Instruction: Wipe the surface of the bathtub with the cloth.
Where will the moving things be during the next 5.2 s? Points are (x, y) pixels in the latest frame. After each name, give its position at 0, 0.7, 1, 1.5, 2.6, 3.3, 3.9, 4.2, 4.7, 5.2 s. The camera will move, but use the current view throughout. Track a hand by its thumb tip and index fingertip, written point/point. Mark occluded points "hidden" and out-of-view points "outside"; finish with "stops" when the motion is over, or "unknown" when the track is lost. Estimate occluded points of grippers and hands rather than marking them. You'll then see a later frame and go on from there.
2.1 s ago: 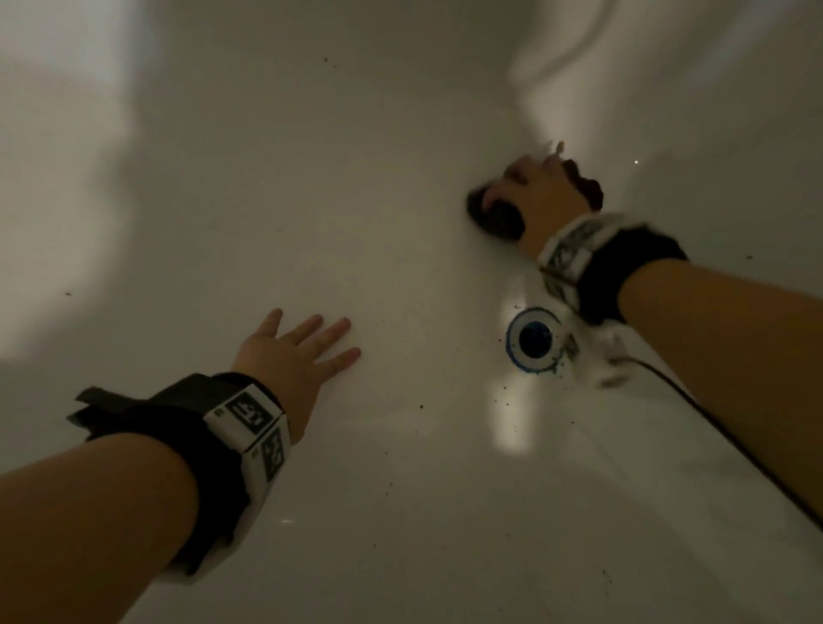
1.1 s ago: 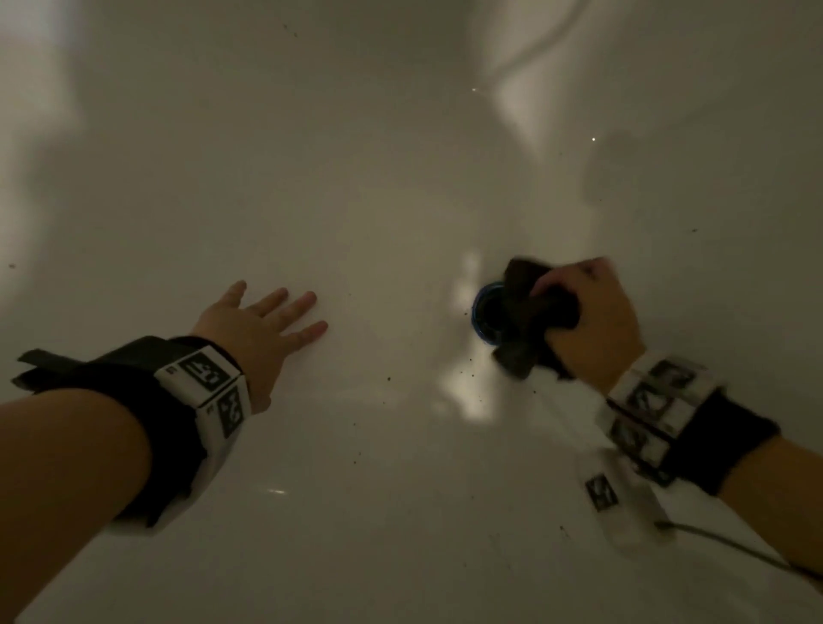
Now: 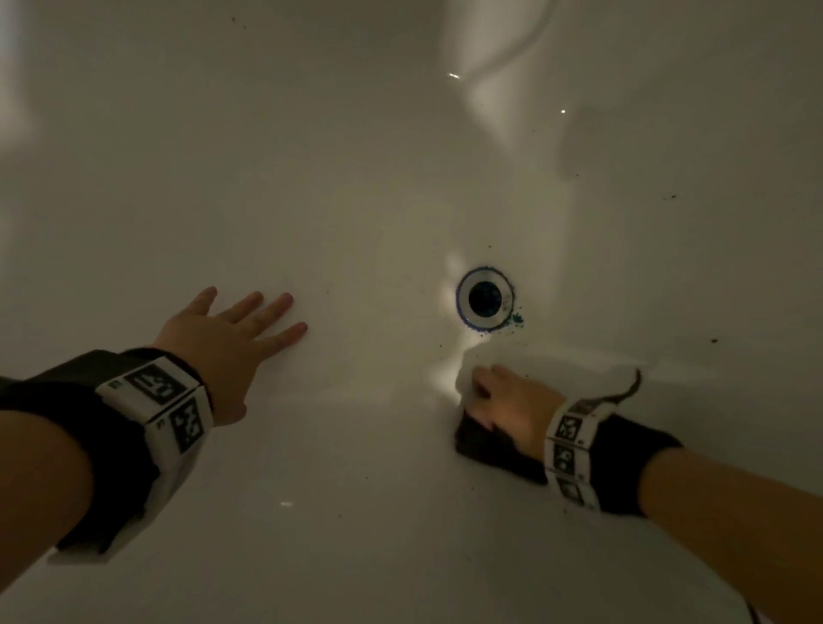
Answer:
dark grey cloth: (495, 444) (522, 341) (495, 338) (458, 362) hidden hidden hidden hidden hidden hidden
left hand: (240, 402)/(304, 319) (241, 400)/(304, 317) (254, 401)/(307, 319) (356, 229)/(375, 202) unknown
right hand: (463, 419)/(461, 405) (501, 351)/(534, 310) (514, 337)/(514, 310) (487, 316)/(490, 250) unknown

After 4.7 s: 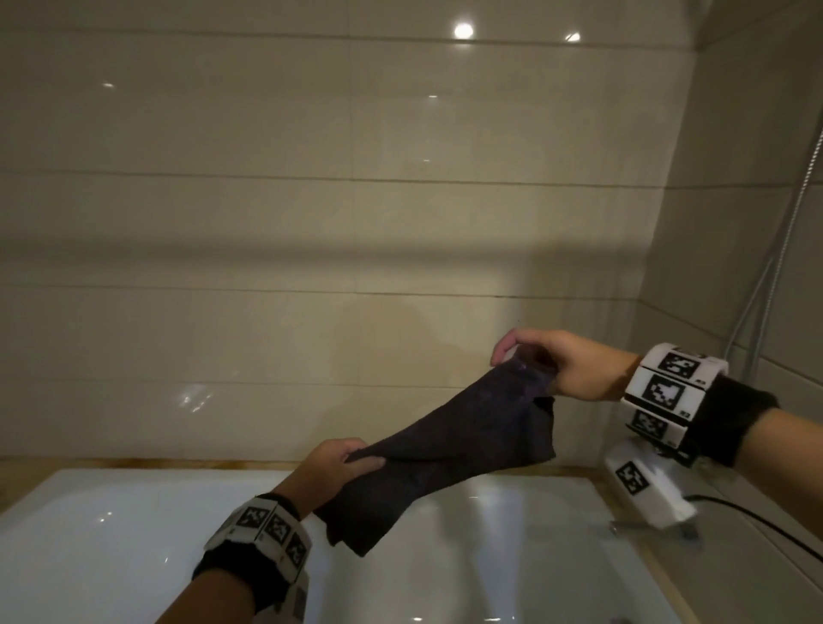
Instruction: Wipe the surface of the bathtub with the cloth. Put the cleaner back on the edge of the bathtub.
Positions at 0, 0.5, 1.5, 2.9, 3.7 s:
dark grey cloth: (447, 448) (451, 442) (446, 496) outside outside
left hand: (383, 456)/(379, 466) (371, 496)/(373, 465) (349, 515)/(335, 517) outside outside
right hand: (517, 391)/(494, 370) (516, 345)/(511, 351) (538, 468)/(541, 459) outside outside

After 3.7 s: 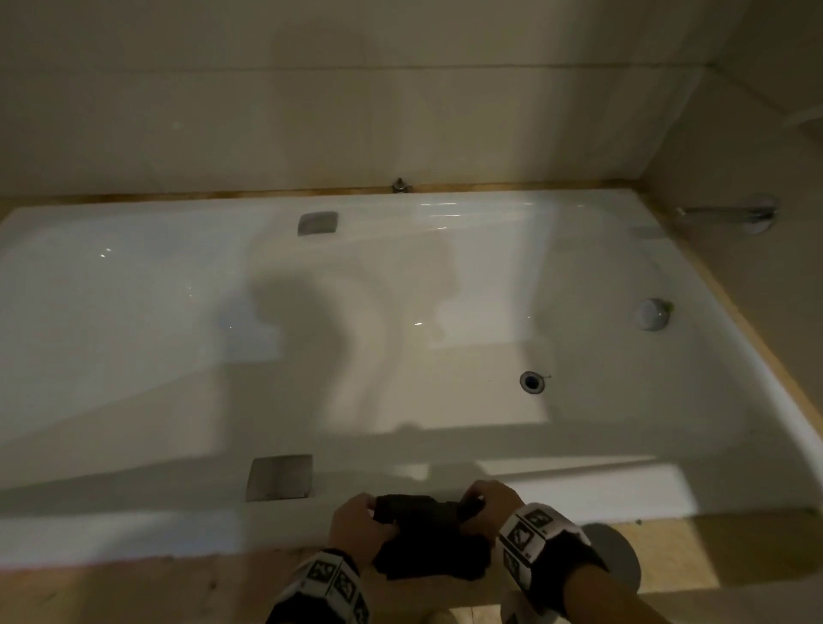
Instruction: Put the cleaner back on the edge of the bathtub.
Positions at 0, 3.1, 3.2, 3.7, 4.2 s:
left hand: (398, 514)/(386, 509) outside outside outside (63, 621)/(126, 571)
right hand: (459, 522)/(461, 505) outside outside outside (184, 622)/(221, 569)

